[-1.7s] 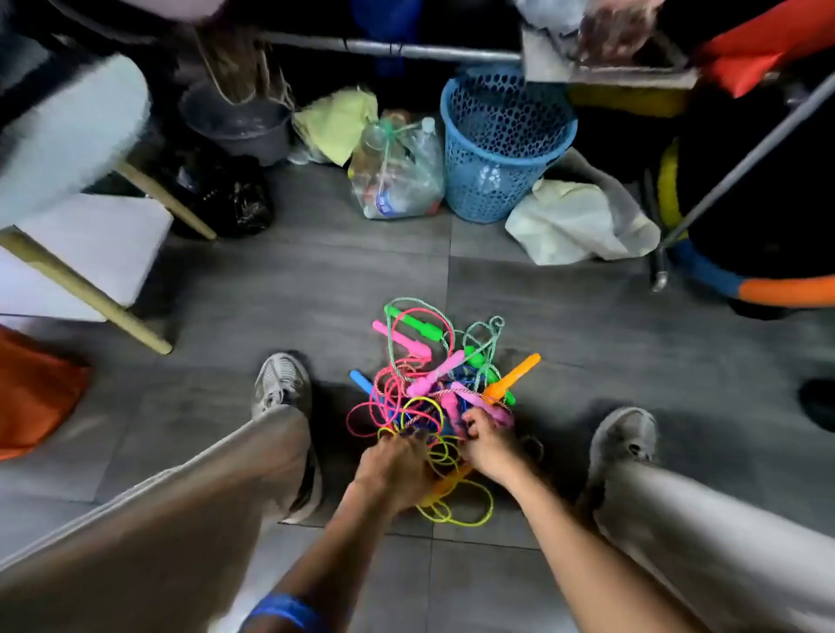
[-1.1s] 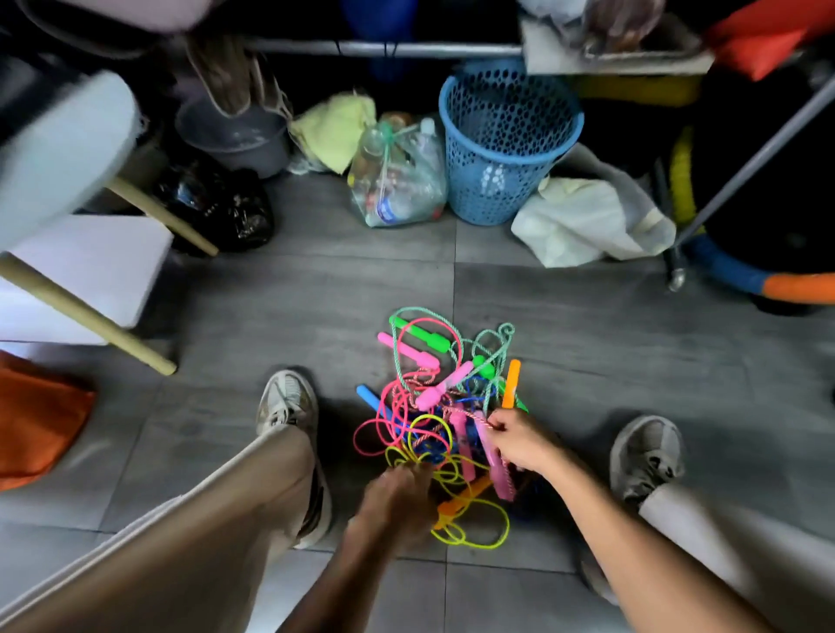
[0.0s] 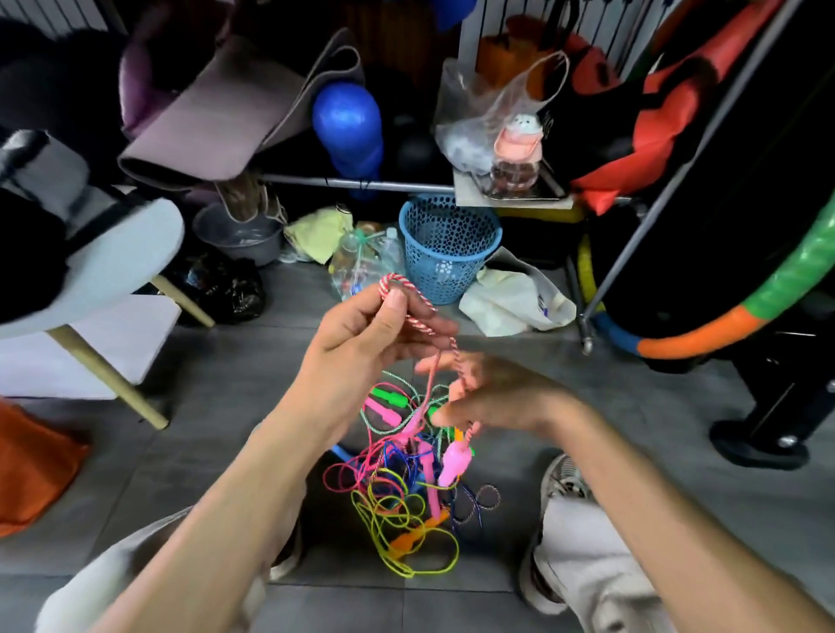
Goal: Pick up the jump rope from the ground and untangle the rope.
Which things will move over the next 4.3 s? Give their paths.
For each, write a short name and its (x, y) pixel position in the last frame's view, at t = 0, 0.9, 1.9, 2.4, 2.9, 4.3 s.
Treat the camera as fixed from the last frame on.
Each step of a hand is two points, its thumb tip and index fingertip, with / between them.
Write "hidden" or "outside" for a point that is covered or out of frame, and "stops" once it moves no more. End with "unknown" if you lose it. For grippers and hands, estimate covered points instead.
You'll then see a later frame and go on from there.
red-and-white striped jump rope with pink handles: (437, 378) (401, 348) (409, 364) (376, 354) (430, 346) (381, 350)
left hand: (406, 298)/(426, 321) (410, 303)/(414, 360) (432, 333)/(442, 370) (392, 332)/(412, 352) (425, 364)/(420, 378) (410, 314)/(417, 358)
right hand: (431, 413)/(417, 396) (463, 316)/(437, 318) (485, 367)/(456, 309) (450, 374)/(445, 394) (452, 323)/(445, 309) (459, 369)/(430, 337)

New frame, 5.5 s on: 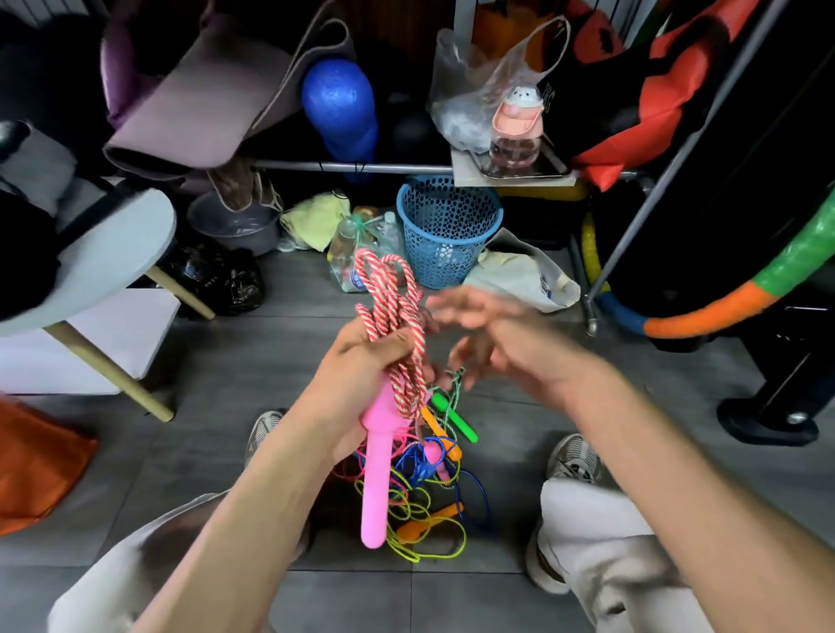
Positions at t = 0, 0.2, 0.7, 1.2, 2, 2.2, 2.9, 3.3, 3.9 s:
red-and-white striped jump rope with pink handles: (391, 359) (354, 346) (411, 357) (360, 340) (397, 356) (376, 356) (346, 343) (356, 346) (366, 594)
blue jump rope: (424, 463) (424, 463) (424, 463) (424, 463) (424, 463) (424, 463) (434, 422) (408, 446) (408, 446)
left hand: (411, 343)/(431, 342) (361, 291)/(379, 286) (426, 398)/(446, 385) (377, 301)/(380, 289) (422, 378)/(434, 372) (391, 355)/(408, 350) (341, 306)/(362, 296) (351, 313)/(374, 305) (385, 560)/(383, 575)
right hand: (452, 351)/(427, 317) (441, 452)/(428, 461) (434, 314)/(426, 303) (407, 438)/(395, 445) (427, 316)/(412, 305) (439, 346)/(417, 327) (448, 383)/(439, 376) (400, 423)/(384, 411) (455, 460)/(440, 454)

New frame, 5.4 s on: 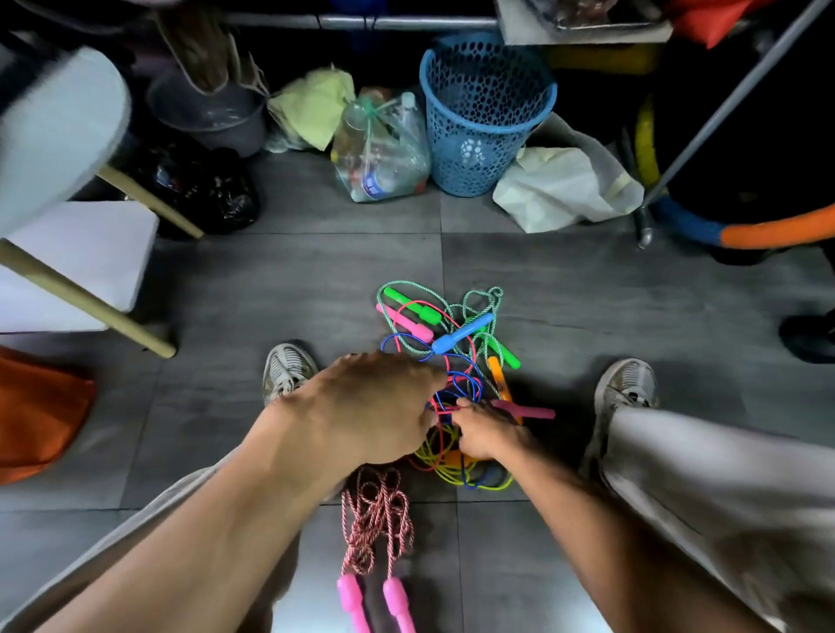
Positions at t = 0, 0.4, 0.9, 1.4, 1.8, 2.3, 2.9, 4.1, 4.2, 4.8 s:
right hand: (473, 433)/(457, 423) (475, 430)/(461, 420) (501, 340)/(499, 351) (663, 182)/(659, 202) (545, 372)/(483, 325) (537, 281)/(526, 302) (669, 162)/(666, 162) (716, 164)/(691, 192) (713, 166)/(685, 197) (680, 176)/(664, 190)

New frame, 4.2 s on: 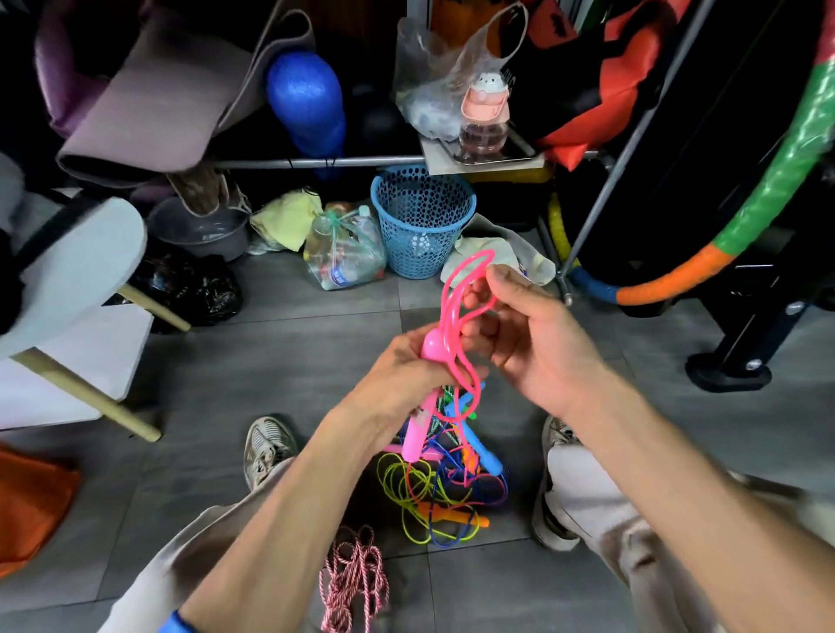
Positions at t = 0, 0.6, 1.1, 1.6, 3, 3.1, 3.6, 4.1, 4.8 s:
neon pink jump rope: (454, 342) (465, 354) (397, 304) (430, 320) (418, 318) (408, 317) (483, 355) (478, 342) (410, 324)
left hand: (483, 386)/(477, 351) (499, 408)/(466, 397) (446, 312)/(426, 302) (471, 370)/(462, 331) (461, 299)/(444, 308) (447, 298)/(435, 303) (519, 399)/(515, 376) (513, 375)/(513, 348) (436, 336)/(440, 318)
right hand: (484, 275)/(475, 290) (494, 274)/(484, 283) (446, 443)/(423, 440) (470, 304)/(464, 311) (477, 459)/(473, 466) (486, 438)/(491, 444) (502, 294)/(497, 294) (514, 288)/(507, 273) (486, 345)/(485, 347)

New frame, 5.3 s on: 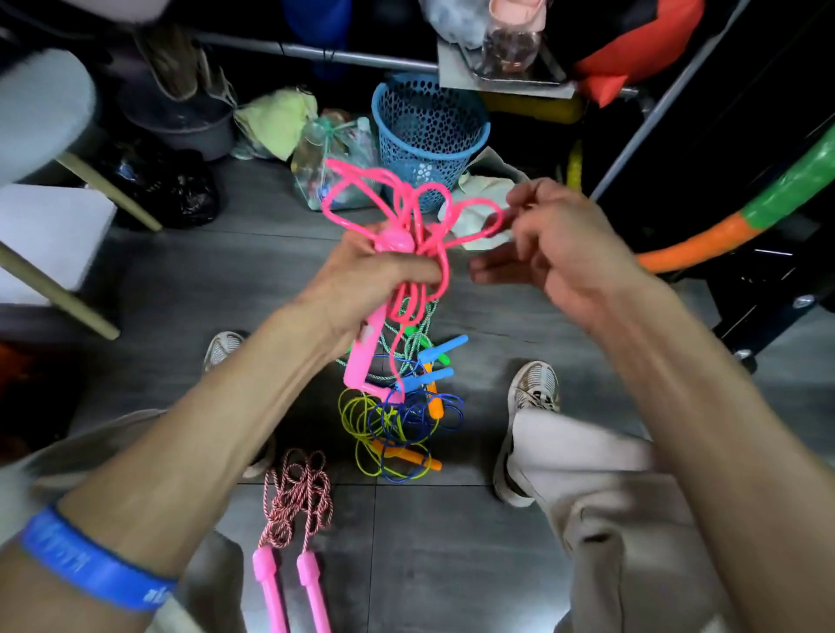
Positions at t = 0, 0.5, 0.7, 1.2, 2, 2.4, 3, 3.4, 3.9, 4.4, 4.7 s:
neon pink jump rope: (404, 248) (336, 207) (394, 258) (386, 244) (401, 320) (400, 345) (430, 478) (433, 550) (432, 554) (437, 544) (437, 544)
blue jump rope: (424, 398) (424, 398) (424, 398) (424, 398) (424, 398) (424, 398) (424, 398) (424, 398) (424, 398) (424, 398) (406, 322)
left hand: (441, 279)/(439, 263) (360, 203)/(366, 199) (417, 304)/(440, 276) (408, 247)/(411, 244) (422, 268)/(438, 302) (417, 301)/(408, 342) (372, 455)/(378, 430) (395, 445)/(399, 410) (384, 441)/(393, 406) (375, 433)/(382, 401) (387, 428)/(396, 396)
right hand: (505, 256)/(491, 212) (428, 324)/(409, 332) (469, 202)/(466, 181) (466, 285)/(439, 259) (422, 267)/(376, 283) (379, 336)/(375, 326) (423, 477)/(417, 469) (433, 549)/(450, 519) (446, 548)/(448, 504) (423, 434)/(416, 397) (416, 433)/(420, 441)

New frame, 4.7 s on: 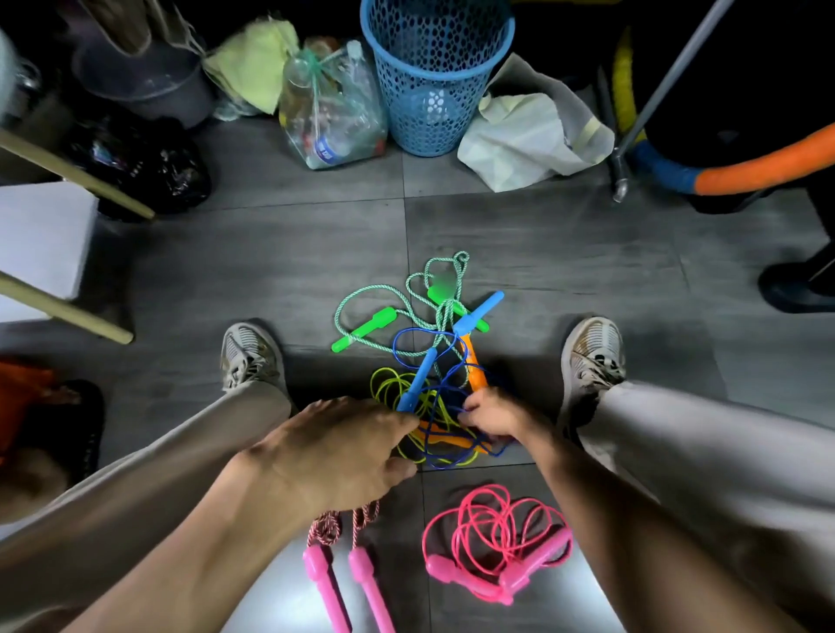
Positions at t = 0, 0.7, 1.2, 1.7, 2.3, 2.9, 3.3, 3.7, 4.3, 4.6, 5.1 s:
blue jump rope: (446, 385) (448, 353) (491, 229) (497, 264) (459, 385) (667, 202) (563, 311) (610, 299) (424, 312) (444, 314) (476, 276)
left hand: (428, 449)/(434, 401) (495, 314)/(462, 335) (445, 242)/(435, 248) (471, 371)/(455, 366) (525, 255)/(529, 295) (496, 318)/(471, 322) (538, 355)/(488, 316) (579, 372)/(596, 351) (504, 247)/(498, 279) (501, 257)/(498, 288) (497, 266)/(503, 287)
right hand: (461, 420)/(466, 428) (544, 159)/(528, 213) (669, 86)/(643, 151) outside (532, 302)/(466, 168) (689, 110)/(689, 52) (597, 203)/(534, 178) (690, 103)/(690, 28) (539, 257)/(495, 233) (506, 273)/(509, 259) (705, 124)/(675, 82)

